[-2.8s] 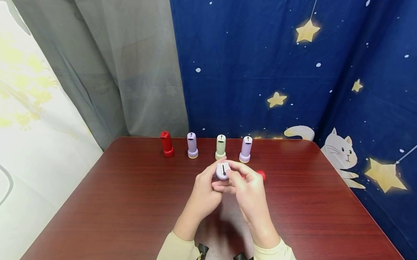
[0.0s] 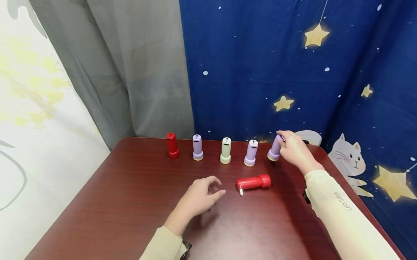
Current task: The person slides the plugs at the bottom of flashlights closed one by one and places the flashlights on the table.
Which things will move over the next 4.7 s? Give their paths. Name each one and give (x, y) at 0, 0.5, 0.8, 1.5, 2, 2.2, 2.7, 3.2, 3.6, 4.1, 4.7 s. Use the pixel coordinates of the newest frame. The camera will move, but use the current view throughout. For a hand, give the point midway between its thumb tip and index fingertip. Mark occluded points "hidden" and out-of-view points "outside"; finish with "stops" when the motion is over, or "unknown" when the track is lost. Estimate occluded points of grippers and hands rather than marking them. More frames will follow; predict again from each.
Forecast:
red flashlight: (253, 183) (253, 183) (253, 183) (253, 183) (253, 183) (253, 183) (253, 183) (250, 182) (249, 181) (245, 171) (232, 173)
left hand: (220, 190) (219, 189) (221, 191) (223, 192) (223, 193) (224, 193) (223, 192) (222, 192) (222, 192) (222, 190) (228, 180)
right hand: (275, 136) (278, 143) (280, 143) (277, 143) (278, 142) (276, 141) (258, 153) (241, 183) (241, 184) (237, 173) (224, 166)

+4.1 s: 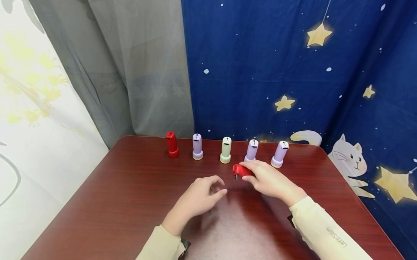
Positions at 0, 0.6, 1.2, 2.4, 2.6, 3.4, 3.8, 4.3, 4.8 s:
red flashlight: (248, 172) (235, 173) (231, 161) (234, 156) (235, 156) (228, 159) (226, 161) (228, 161) (228, 156)
left hand: (222, 191) (228, 181) (231, 165) (227, 159) (227, 158) (225, 158) (223, 158) (225, 158) (227, 153)
right hand: (238, 173) (225, 166) (228, 157) (223, 155) (223, 155) (223, 153) (222, 154) (223, 154) (223, 149)

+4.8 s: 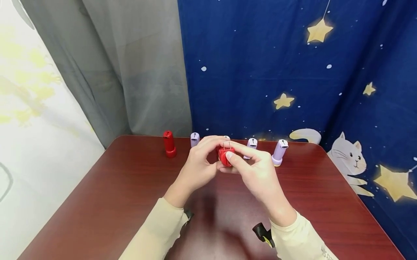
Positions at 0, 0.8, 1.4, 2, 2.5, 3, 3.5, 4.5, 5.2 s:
red flashlight: (226, 157) (224, 157) (225, 157) (227, 152) (227, 151) (225, 154) (228, 157) (311, 127) (300, 153)
left hand: (225, 153) (223, 150) (223, 150) (224, 152) (226, 153) (227, 154) (229, 161) (219, 162) (218, 162)
right hand: (221, 150) (216, 153) (217, 155) (222, 152) (226, 148) (227, 146) (225, 149) (309, 118) (299, 145)

